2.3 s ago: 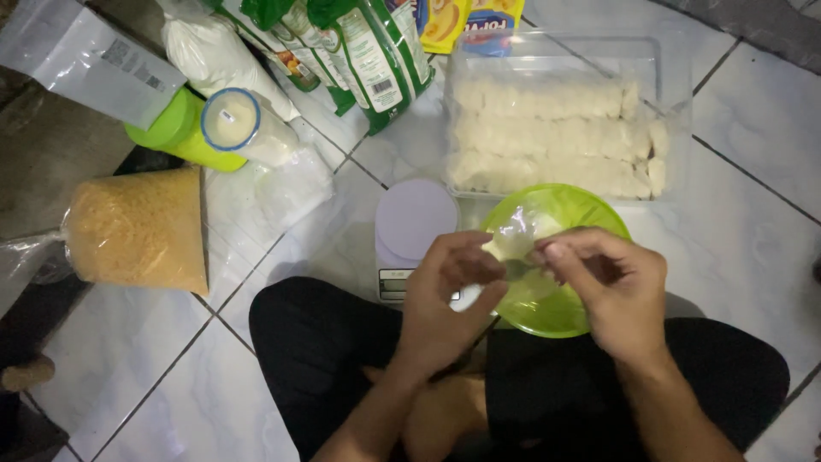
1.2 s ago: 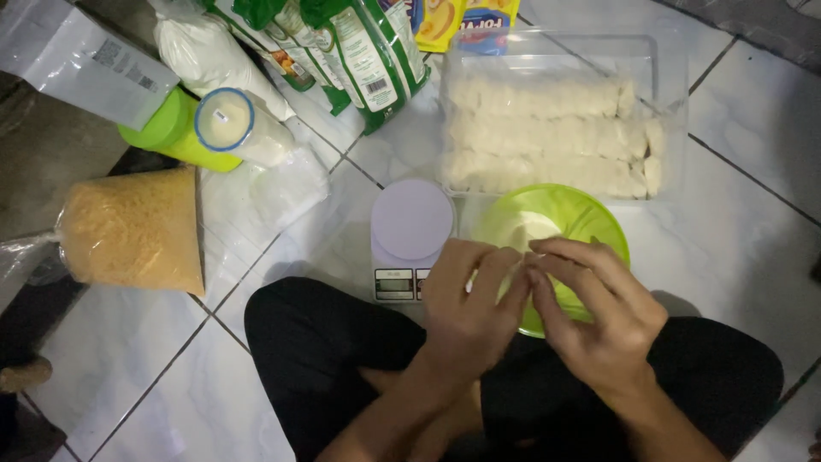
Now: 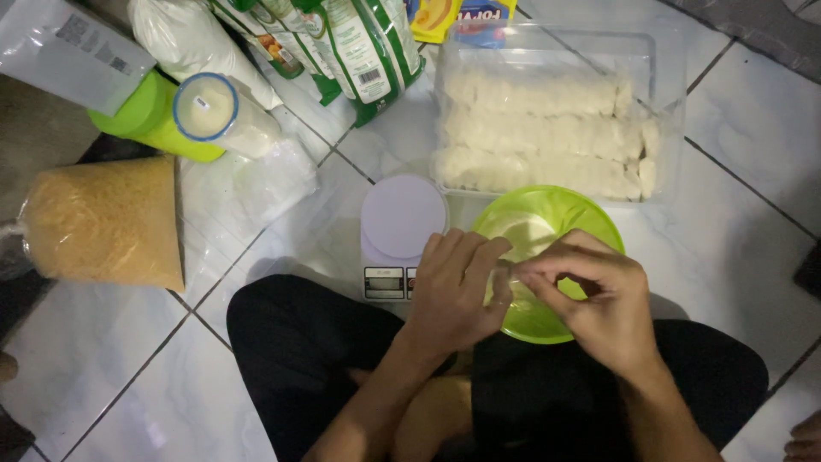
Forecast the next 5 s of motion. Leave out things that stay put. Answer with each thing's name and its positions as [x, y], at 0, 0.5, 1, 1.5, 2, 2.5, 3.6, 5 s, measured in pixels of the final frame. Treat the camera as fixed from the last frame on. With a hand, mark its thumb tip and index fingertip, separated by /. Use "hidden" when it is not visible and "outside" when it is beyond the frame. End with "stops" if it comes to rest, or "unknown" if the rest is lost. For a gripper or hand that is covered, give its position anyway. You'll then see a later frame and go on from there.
small clear plastic bag: [509, 276] [509, 274] [480, 271] [450, 262] [439, 259] [445, 260] [509, 265] [455, 273]
metal spoon: [541, 265] [541, 265] [541, 265] [514, 268] [523, 261] [533, 254] [605, 249] [571, 226]
left hand: [500, 266]/[510, 243] [495, 277]/[511, 249] [492, 286]/[477, 258] [471, 278]/[461, 236] [455, 279]/[455, 227] [463, 282]/[457, 227] [515, 279]/[513, 235] [495, 276]/[482, 242]
right hand: [520, 275]/[521, 271] [529, 276]/[523, 273] [557, 252]/[551, 247] [543, 259]/[549, 270] [526, 249]/[535, 258] [565, 244]/[557, 258] [653, 258]/[627, 244] [534, 238]/[537, 248]

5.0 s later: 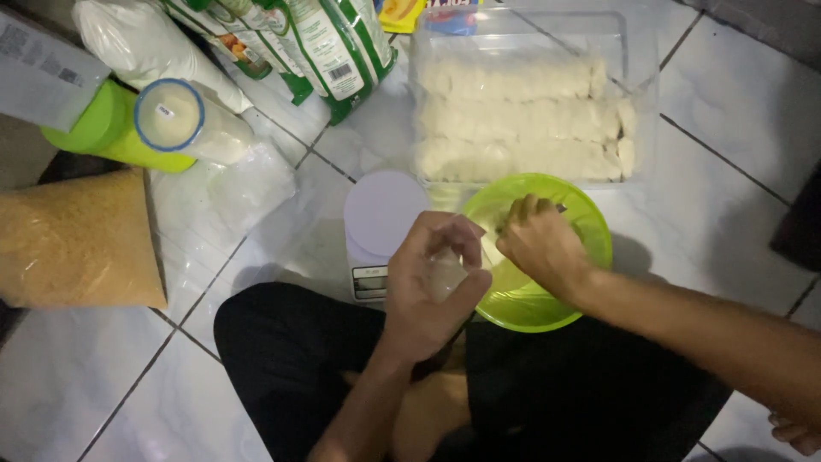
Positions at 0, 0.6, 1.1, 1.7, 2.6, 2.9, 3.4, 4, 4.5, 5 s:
small clear plastic bag: [449, 267] [444, 264] [466, 265] [506, 253] [519, 248] [450, 256] [405, 210] [404, 220] stops
metal spoon: [559, 209] [512, 248] [563, 243] [615, 215] [613, 179] [594, 153] [565, 176] [562, 180] [561, 187] [556, 192]
left hand: [489, 267]/[474, 234] [480, 261]/[465, 221] [473, 272]/[483, 224] [497, 282]/[506, 227] [546, 261]/[547, 217] [440, 227]/[455, 222] [394, 213]/[384, 216] [340, 235]/[326, 217] [293, 295]/[255, 285] [289, 295]/[257, 287]
right hand: [524, 224]/[527, 234] [533, 236]/[533, 252] [606, 244]/[576, 238] [661, 202]/[645, 204] [662, 165]/[631, 159] [640, 143]/[634, 144] [591, 169]/[586, 168] [589, 172]/[581, 174] [584, 181]/[578, 181] [581, 184]/[576, 182]

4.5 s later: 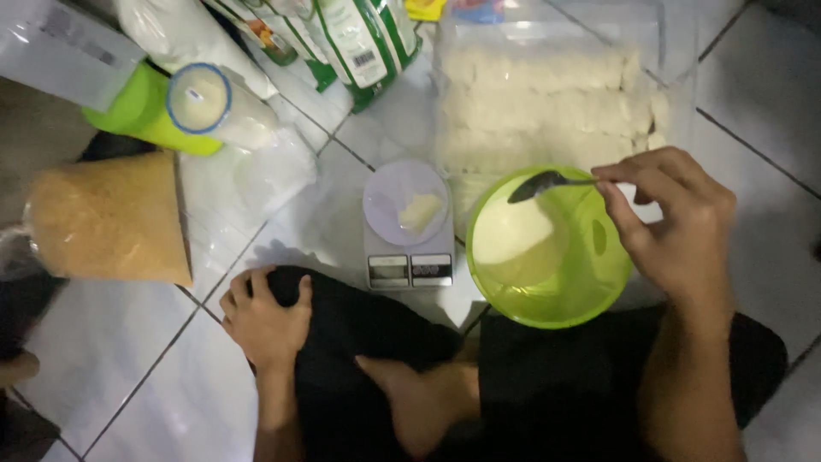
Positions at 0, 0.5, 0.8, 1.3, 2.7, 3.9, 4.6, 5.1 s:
small clear plastic bag: [416, 209] [416, 209] [416, 209] [416, 209] [489, 235] stops
metal spoon: [577, 181] [573, 185] [572, 190] [528, 243] [535, 240] stops
left hand: [306, 280]/[270, 269] [303, 280]/[273, 271] [304, 280]/[273, 270] [352, 246]/[332, 236] [503, 264]/[497, 215] [474, 241]/[474, 211] [471, 243]/[469, 212] [468, 245]/[466, 213]
right hand: [602, 175]/[596, 175] [599, 179]/[593, 176] [599, 182]/[596, 183] [557, 236]/[549, 242] [517, 239]/[523, 242] [524, 233]/[528, 225] [522, 226]/[526, 222] [521, 224]/[525, 224]

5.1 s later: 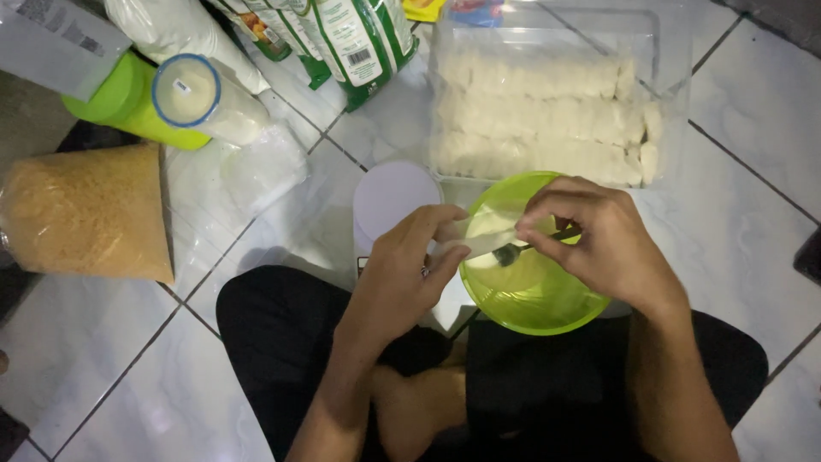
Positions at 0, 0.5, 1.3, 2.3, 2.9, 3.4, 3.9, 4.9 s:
small clear plastic bag: [485, 236] [487, 238] [501, 237] [513, 232] [377, 226] [393, 206] stops
left hand: [464, 251]/[462, 219] [464, 249]/[462, 223] [471, 243]/[464, 216] [501, 252]/[510, 229] [389, 212]/[392, 218] [376, 200]/[361, 183] [346, 192]/[332, 178] [354, 194]/[344, 184]
right hand: [517, 231]/[522, 231] [516, 234]/[523, 231] [533, 244]/[534, 231] [542, 212]/[544, 212] [539, 230]/[538, 201] [555, 209]/[555, 195] [566, 211]/[569, 188] [537, 247]/[537, 228]

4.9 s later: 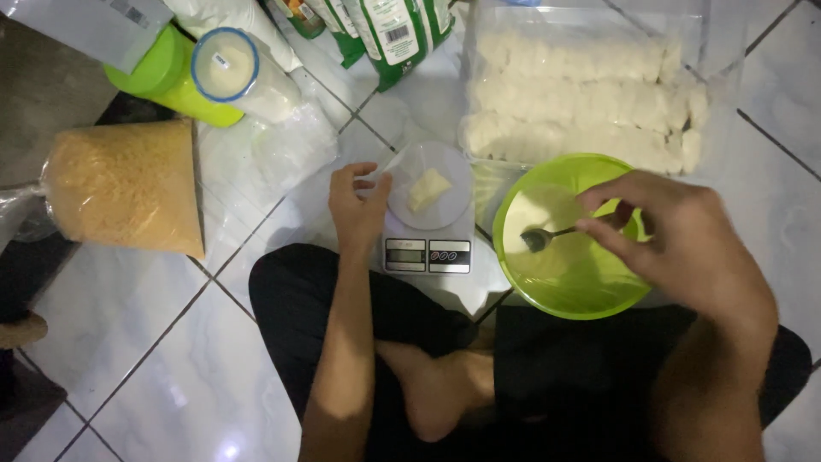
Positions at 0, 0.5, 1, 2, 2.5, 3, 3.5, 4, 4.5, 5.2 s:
small clear plastic bag: [423, 186] [423, 184] [541, 279] [519, 207] [512, 209] [511, 210] [511, 209] [518, 215] stops
left hand: [384, 176]/[374, 166] [408, 180]/[409, 178] [533, 265]/[528, 267] [504, 224]/[503, 190] [493, 221]/[497, 190] [499, 220]/[495, 193] [494, 213]/[498, 189] [493, 212]/[502, 192] [496, 210]/[502, 195] [497, 205]/[502, 192]
right hand: [579, 230]/[580, 211] [560, 242]/[559, 212] [550, 278]/[561, 273] [567, 214]/[572, 212] [568, 218]/[564, 213] [565, 218]/[556, 211] [564, 213]/[557, 208] [563, 215]/[580, 222] [564, 213]/[571, 222] [574, 214]/[576, 218]

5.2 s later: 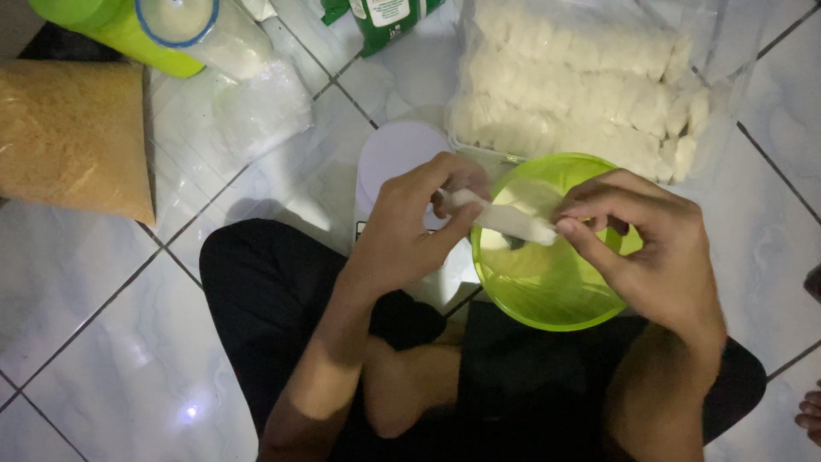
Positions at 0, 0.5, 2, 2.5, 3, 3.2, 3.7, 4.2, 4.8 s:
small clear plastic bag: [505, 216] [523, 212] [456, 230] [417, 170] [413, 167] [413, 167] [413, 167] [413, 167] [504, 305]
left hand: [478, 202]/[485, 188] [489, 213]/[487, 185] [471, 209]/[477, 204] [401, 158]/[402, 162] [380, 151]/[351, 118] [372, 148]/[345, 120] [374, 153]/[350, 128] [383, 161]/[375, 132] [490, 299]/[526, 258]
right hand: [559, 220]/[561, 226] [561, 218]/[576, 223] [621, 246]/[622, 216] [599, 232]/[595, 207] [603, 228]/[601, 203] [598, 230]/[597, 205] [595, 233]/[594, 207] [592, 234]/[590, 207] [516, 310]/[530, 279]

